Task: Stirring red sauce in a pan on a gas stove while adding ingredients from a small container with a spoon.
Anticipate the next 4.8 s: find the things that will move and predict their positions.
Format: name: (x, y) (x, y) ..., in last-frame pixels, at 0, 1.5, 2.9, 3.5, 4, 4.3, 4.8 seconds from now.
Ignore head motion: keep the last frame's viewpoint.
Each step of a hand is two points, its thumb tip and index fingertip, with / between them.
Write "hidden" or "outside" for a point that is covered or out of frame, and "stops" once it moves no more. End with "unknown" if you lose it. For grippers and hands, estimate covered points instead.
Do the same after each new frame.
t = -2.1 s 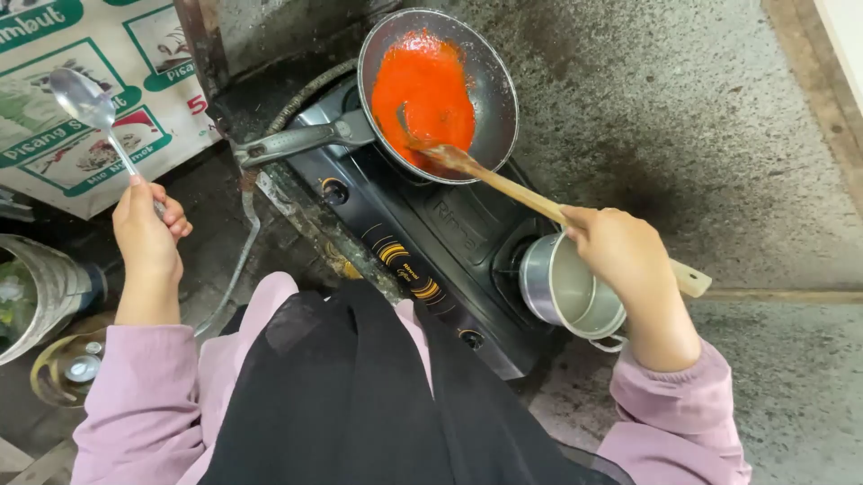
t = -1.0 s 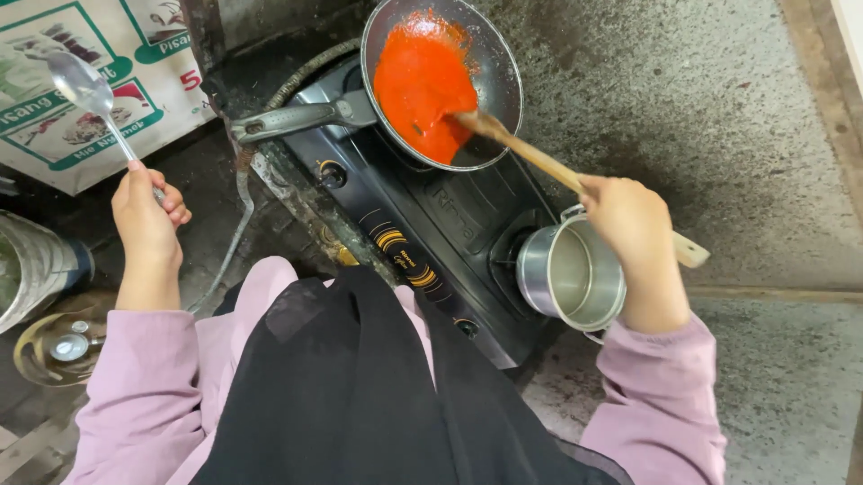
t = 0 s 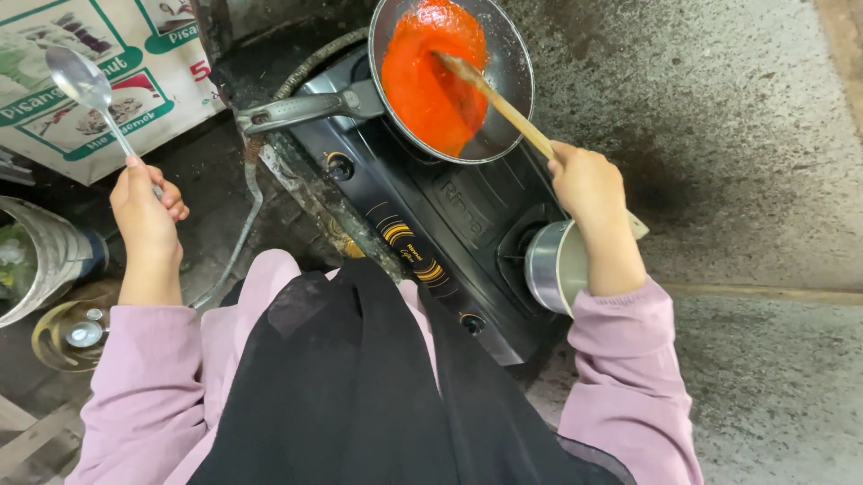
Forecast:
wooden spatula: (529, 131) (557, 168) (565, 152) (594, 156) (591, 153) (575, 123) (557, 173)
metal spoon: (116, 131) (190, 96) (194, 78) stops
left hand: (128, 159)/(158, 182) (224, 126)/(218, 147) (249, 125)/(220, 127) stops
right hand: (556, 166)/(553, 165) (584, 195)/(576, 175) (595, 176)/(586, 157) (628, 176)/(617, 165) (616, 172)/(606, 156) (601, 152)/(593, 130) (586, 194)/(572, 175)

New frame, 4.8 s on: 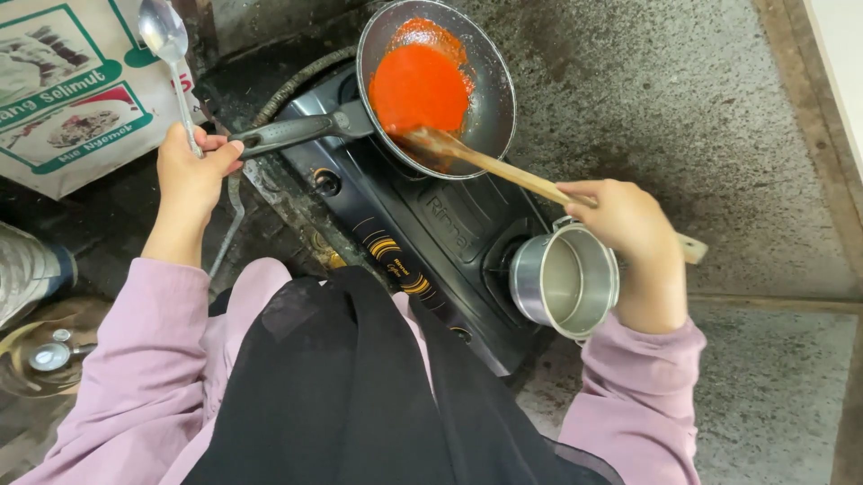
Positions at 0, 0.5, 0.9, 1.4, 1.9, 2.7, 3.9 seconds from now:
wooden spatula: (542, 187) (502, 172) (510, 163) (482, 166) (463, 181) stops
metal spoon: (181, 92) (178, 90) (182, 90) (186, 90) (172, 114) (133, 367) hidden
left hand: (236, 144)/(206, 144) (236, 144)/(204, 142) (238, 141)/(207, 143) (241, 137)/(210, 142) (198, 157)/(218, 165) (142, 373)/(174, 389) outside
right hand: (570, 207)/(556, 189) (534, 204)/(525, 182) (537, 192)/(531, 171) (509, 210)/(513, 191) (496, 216)/(530, 171) (174, 356)/(118, 371) unknown

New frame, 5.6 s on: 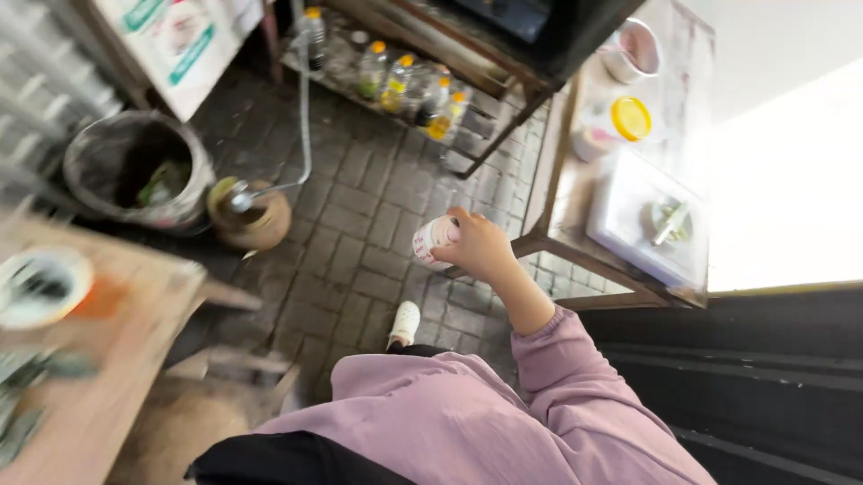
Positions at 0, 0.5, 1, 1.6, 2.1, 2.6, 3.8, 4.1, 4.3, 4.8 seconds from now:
small white seasoning jar with blue print: hidden (369, 117) outside outside outside outside outside outside outside outside
blue jar lid with knob: hidden (341, 109) outside outside outside outside outside outside outside outside
small white seasoning jar with pink print: (431, 247) (544, 151) (552, 102) hidden hidden hidden hidden hidden hidden hidden
pale pink jar lid with knob: (449, 232) (556, 140) (559, 94) hidden hidden hidden hidden hidden hidden hidden
right hand: (425, 256)/(449, 221) (545, 153)/(561, 151) (543, 103)/(558, 102) outside outside outside outside outside outside outside

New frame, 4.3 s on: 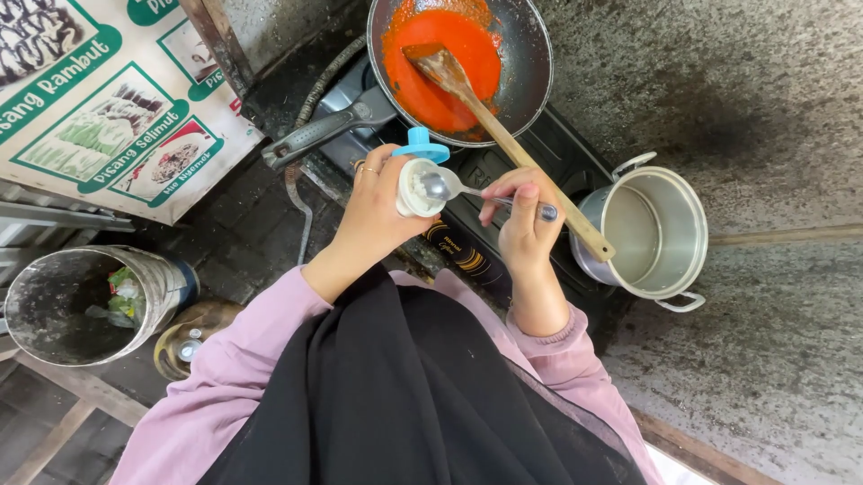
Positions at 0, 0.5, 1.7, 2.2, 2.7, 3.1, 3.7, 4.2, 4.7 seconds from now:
metal spoon: (483, 195) (494, 189) (477, 104) (476, 104) (494, 111) (450, 190) (447, 196) (454, 186) (453, 183)
small white seasoning jar with blue print: (421, 189) (413, 189) (358, 208) (365, 207) (369, 203) (375, 186) (380, 189) stops
blue jar lid with knob: (421, 147) (413, 148) (350, 169) (357, 169) (362, 166) (369, 148) (373, 149) stops
left hand: (438, 215)/(416, 165) (432, 217)/(407, 167) (383, 230)/(346, 186) (388, 230)/(352, 186) (392, 222)/(357, 183) (401, 207)/(365, 166) (406, 211)/(371, 168) (404, 211)/(375, 164) (405, 206)/(375, 160)
right hand: (538, 185)/(496, 197) (565, 169)/(520, 182) (505, 85)/(482, 104) (503, 86)/(482, 102) (555, 98)/(520, 106) (509, 183)/(465, 190) (498, 193)/(457, 197) (510, 161)/(471, 176) (507, 153)/(470, 166)

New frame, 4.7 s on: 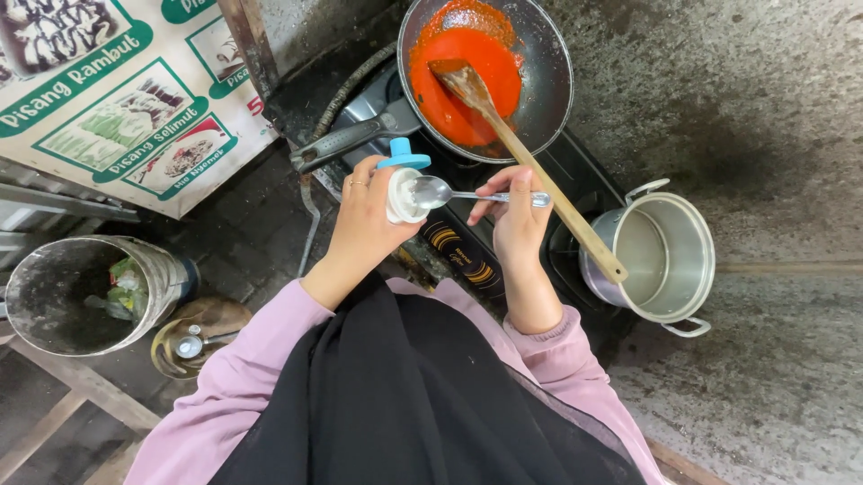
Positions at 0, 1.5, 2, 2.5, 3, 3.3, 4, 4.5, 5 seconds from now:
metal spoon: (476, 197) (522, 132) (505, 209) (560, 290) outside hidden hidden hidden hidden
small white seasoning jar with blue print: (406, 197) (397, 205) (437, 234) (498, 280) outside outside outside outside outside
blue jar lid with knob: (403, 156) (400, 167) (462, 208) (519, 285) outside outside outside outside outside
left hand: (425, 216)/(401, 169) (419, 236)/(393, 186) (437, 274)/(445, 221) (490, 312)/(508, 269) outside/(567, 465) outside outside outside outside
right hand: (532, 172)/(493, 182) (539, 140)/(518, 137) (471, 210)/(465, 204) (515, 301)/(529, 283) outside outside outside outside outside

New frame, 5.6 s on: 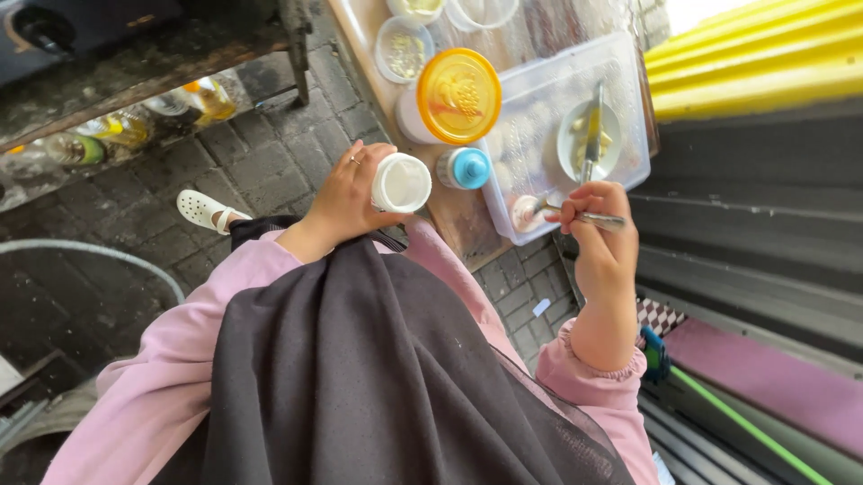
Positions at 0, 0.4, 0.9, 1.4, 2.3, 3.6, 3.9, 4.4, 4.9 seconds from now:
metal spoon: (566, 213) (285, 163) outside outside outside outside (60, 40) (558, 270) (599, 243)
small white seasoning jar with pink print: (401, 185) (257, 161) outside outside outside outside outside (422, 215) (482, 220)
left hand: (414, 216)/(394, 153) (313, 194)/(251, 125) (40, 196)/outside outside outside outside (31, 199)/outside (401, 245)/(426, 195) (458, 242)/(479, 199)
right hand: (574, 217)/(570, 198) (309, 176)/(302, 171) outside outside outside outside outside (602, 293)/(612, 294) (618, 265)/(630, 269)

